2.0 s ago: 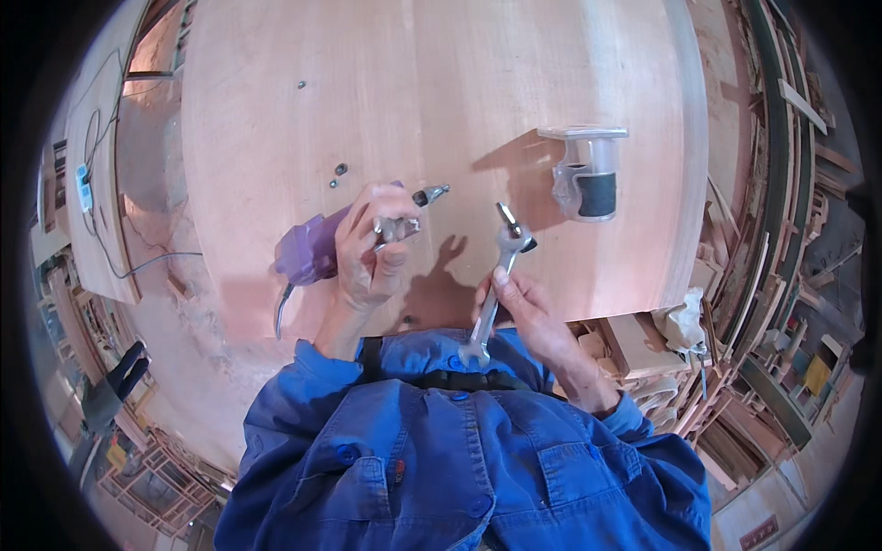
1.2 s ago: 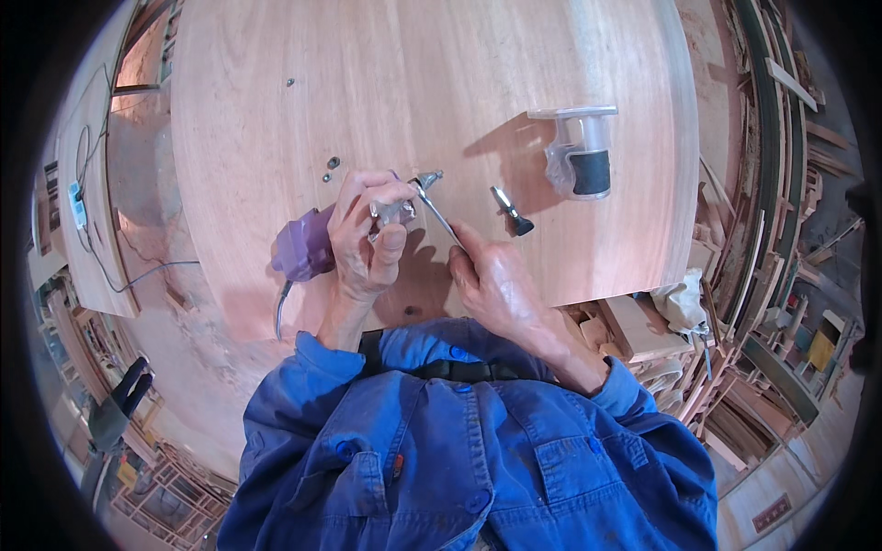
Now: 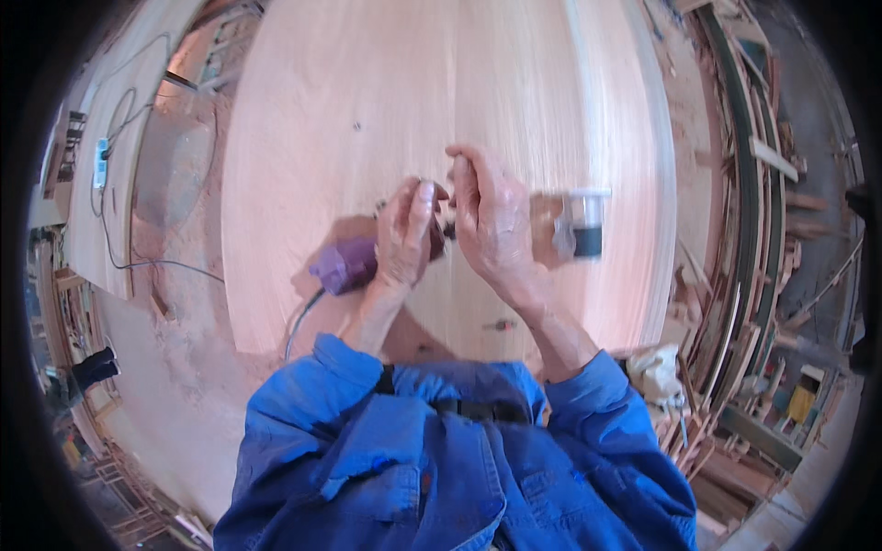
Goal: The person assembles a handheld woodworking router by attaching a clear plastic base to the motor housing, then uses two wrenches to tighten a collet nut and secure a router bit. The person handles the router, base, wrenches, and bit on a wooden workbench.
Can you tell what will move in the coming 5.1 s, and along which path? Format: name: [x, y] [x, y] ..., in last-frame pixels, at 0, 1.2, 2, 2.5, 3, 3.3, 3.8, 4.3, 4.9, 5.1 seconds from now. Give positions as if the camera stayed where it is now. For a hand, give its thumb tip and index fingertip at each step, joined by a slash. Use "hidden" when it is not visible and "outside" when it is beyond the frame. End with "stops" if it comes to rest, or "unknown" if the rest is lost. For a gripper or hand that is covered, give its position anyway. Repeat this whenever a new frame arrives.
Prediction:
large open-end wrench: [452, 204] [443, 192] [445, 190] [441, 189] [446, 206] [444, 193] [452, 211] [446, 208] [473, 216] [484, 219]
left hand: [424, 188]/[437, 203] [423, 144]/[429, 153] [401, 138]/[417, 145] [402, 147]/[424, 159] [405, 150]/[428, 158] [399, 147]/[431, 158] [404, 142]/[418, 168] [416, 132]/[415, 158] [410, 130]/[408, 147] [415, 136]/[414, 147]
right hand: [462, 166]/[455, 159] [413, 91]/[412, 120] [407, 83]/[403, 113] [403, 90]/[402, 118] [424, 122]/[419, 151] [425, 121]/[425, 162] [436, 116]/[439, 176] [415, 113]/[406, 155] [400, 115]/[389, 137] [410, 102]/[393, 145]

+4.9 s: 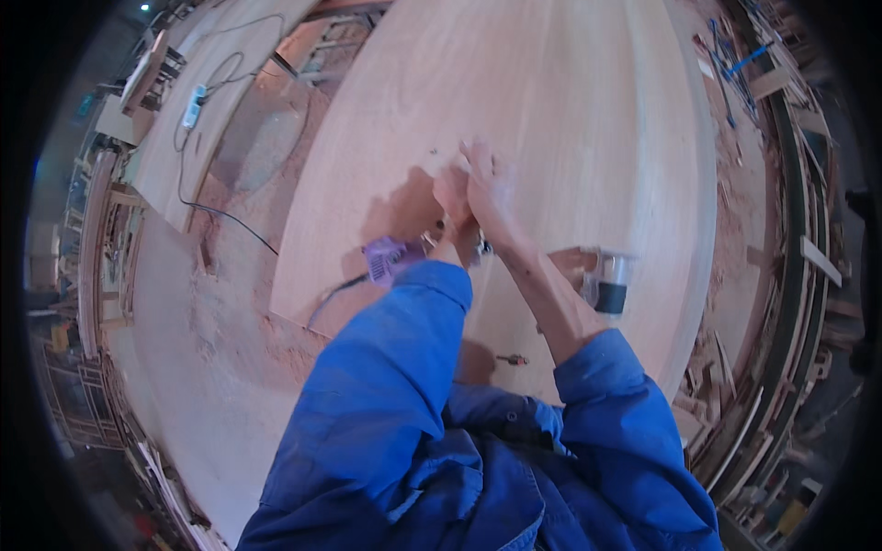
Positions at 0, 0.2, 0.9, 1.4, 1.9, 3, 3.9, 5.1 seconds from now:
large open-end wrench: [508, 237] [516, 239] [552, 252] [506, 248] [499, 234] [504, 275] [532, 277] hidden
small open-end wrench: hidden hidden [463, 201] [467, 245] [470, 263] [460, 234] [389, 163] [399, 222]
clear plastic router base: [608, 281] [608, 281] [608, 281] [608, 281] [608, 281] [608, 281] [593, 265] [595, 262]
left hand: [479, 162]/[474, 178] [482, 168]/[479, 179] [428, 111]/[443, 151] [424, 147]/[442, 187] [454, 173]/[457, 199] [452, 160]/[452, 178] [411, 150]/[397, 164] [444, 257]/[436, 222]
right hand: [472, 144]/[459, 162] [481, 133]/[460, 167] [610, 203]/[585, 266] [540, 168]/[519, 233] [499, 139]/[496, 199] [507, 310]/[505, 297] [532, 306]/[533, 283] [507, 275]/[507, 257]

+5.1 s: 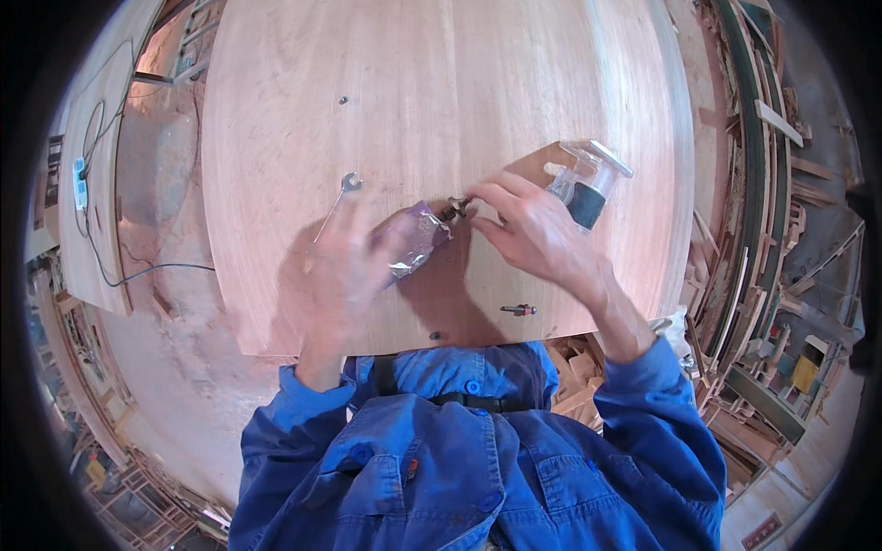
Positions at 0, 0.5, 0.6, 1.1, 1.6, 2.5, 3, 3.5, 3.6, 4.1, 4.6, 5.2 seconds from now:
small open-end wrench: [333, 211] [320, 192] [352, 168] [408, 189] [416, 198] [404, 179] [407, 172] stops
left hand: [404, 231]/[379, 191] [331, 190]/[328, 186] [348, 156]/[350, 152] [396, 160]/[396, 161] [436, 198]/[429, 200] [424, 179]/[405, 188] stops
right hand: [486, 225]/[479, 203] [524, 262]/[527, 244] [517, 259]/[518, 241] [506, 244]/[508, 233] [468, 220]/[449, 208] [461, 215]/[446, 198] [471, 225]/[450, 203] [482, 238]/[455, 206] [472, 231]/[448, 203] [483, 237]/[453, 200] [469, 217]/[443, 195] [471, 222]/[452, 194]

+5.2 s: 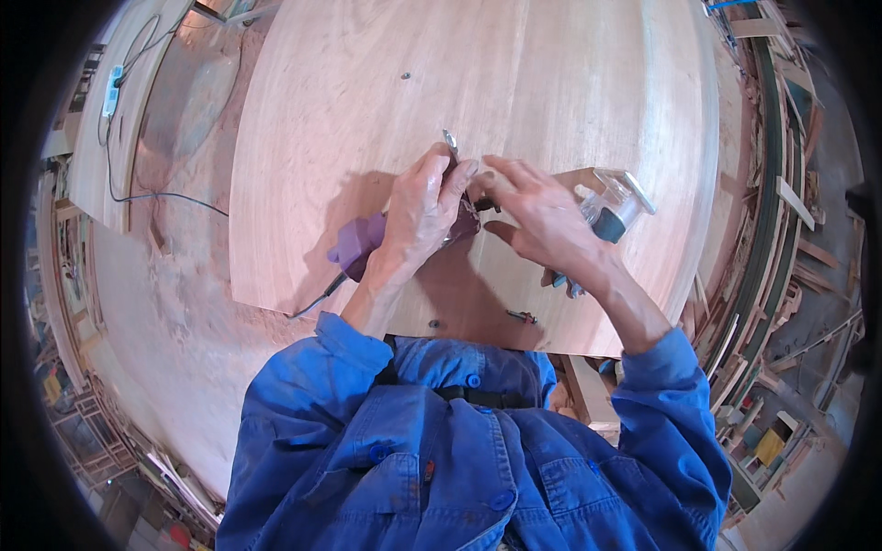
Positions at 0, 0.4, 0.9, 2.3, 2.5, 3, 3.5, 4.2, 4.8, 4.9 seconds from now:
small open-end wrench: [455, 154] [457, 152] [449, 152] [375, 163] stops
router bit with collet nut: [488, 202] [503, 201] [524, 199] [504, 321] [497, 351] [509, 360] [511, 357] [525, 319] [481, 286] [486, 288]
left hand: [468, 164]/[451, 170] [471, 164]/[452, 170] [465, 160]/[447, 167] [484, 340]/[492, 314] [479, 363]/[486, 339] [493, 375]/[497, 349] [503, 368]/[505, 356] [506, 327]/[505, 302] [475, 294]/[475, 275] [472, 291]/[475, 278]
right hand: [499, 219]/[488, 189] [506, 214]/[486, 197] [514, 211]/[511, 185] [504, 334]/[509, 313] [498, 369]/[507, 342] [519, 374]/[526, 353] [517, 375]/[517, 346] [526, 338]/[536, 317] [498, 311]/[505, 279] [537, 297]/[547, 272]

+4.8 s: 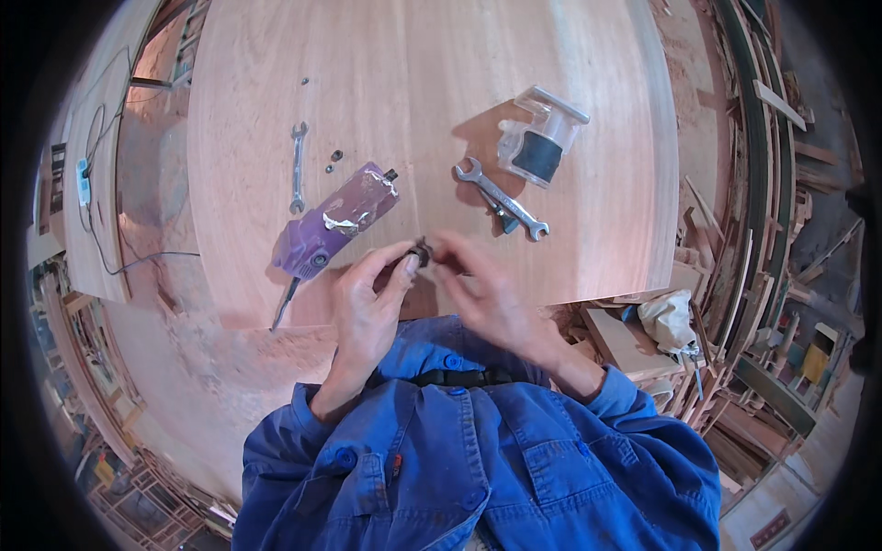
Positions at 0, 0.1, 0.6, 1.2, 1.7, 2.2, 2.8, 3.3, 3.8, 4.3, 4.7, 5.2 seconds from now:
large open-end wrench: [502, 200] [502, 200] [521, 202] [447, 212] [459, 242] [480, 223] [457, 238] [491, 217] [484, 202] [491, 202] [503, 199] [524, 212]
router bit with collet nut: [420, 252] [428, 253] [417, 250] [444, 258] [431, 227] [424, 217] [434, 218] [434, 217] [455, 239] [459, 238] [444, 228] [380, 209]
left hand: [414, 262]/[414, 244] [413, 260]/[417, 247] [408, 250]/[416, 240] [447, 270]/[448, 245] [435, 241]/[424, 220] [429, 225]/[417, 209] [439, 229]/[425, 214] [440, 227]/[427, 208] [456, 260]/[451, 226] [451, 260]/[462, 218] [437, 245]/[452, 215] [378, 214]/[396, 194]
right hand: [445, 274]/[440, 239] [489, 250]/[490, 221] [540, 231]/[546, 222] [464, 247]/[456, 261] [479, 278]/[474, 297] [485, 275]/[474, 299] [468, 270]/[464, 297] [486, 260]/[469, 284] [489, 237]/[468, 250] [480, 225]/[469, 241] [469, 227]/[460, 226] [513, 246]/[507, 252]

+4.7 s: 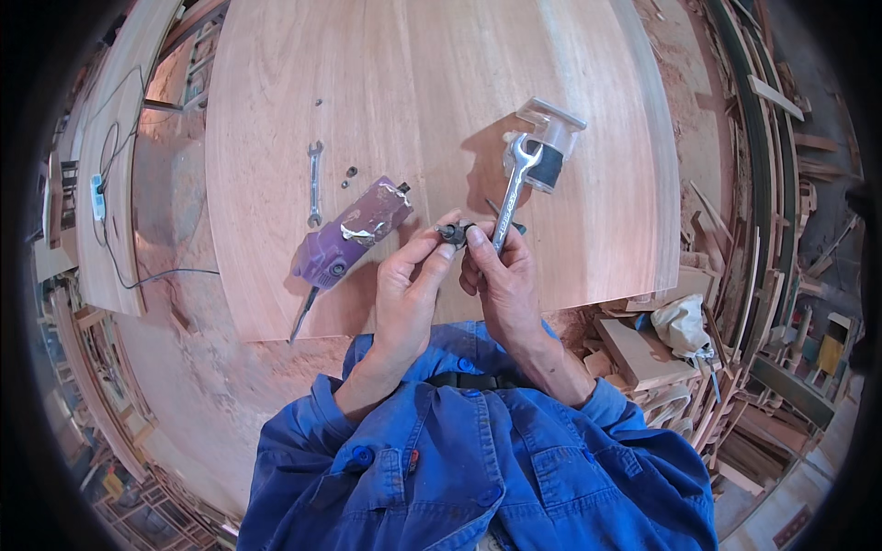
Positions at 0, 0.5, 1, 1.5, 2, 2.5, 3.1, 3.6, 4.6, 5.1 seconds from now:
large open-end wrench: [509, 204] [530, 217] [559, 237] stops
small open-end wrench: [314, 183] [314, 183] [314, 183] [317, 188] [345, 197] [404, 273] [455, 333] [492, 330] [456, 347] [495, 329]
router bit with collet nut: [455, 234] [395, 217] [392, 267] [330, 288] [299, 266] [380, 251] [451, 284] [483, 317] [443, 346] hidden
left hand: [449, 250]/[462, 222] [392, 220]/[409, 203] [387, 273]/[400, 245] [327, 303]/[322, 280] [297, 281]/[289, 262] [376, 275]/[374, 245] [428, 290]/[443, 264] [468, 330]/[480, 299] [450, 366]/[441, 347] [495, 349]/[485, 326]
right hand: [478, 231]/[469, 232] [520, 250]/[515, 256] [572, 254]/[577, 246] [339, 176]/[319, 172] [361, 206]/[367, 206] [437, 279]/[431, 286] [460, 327]/[444, 329] [502, 329]/[483, 341] [450, 362]/[457, 344] [495, 338]/[497, 345]

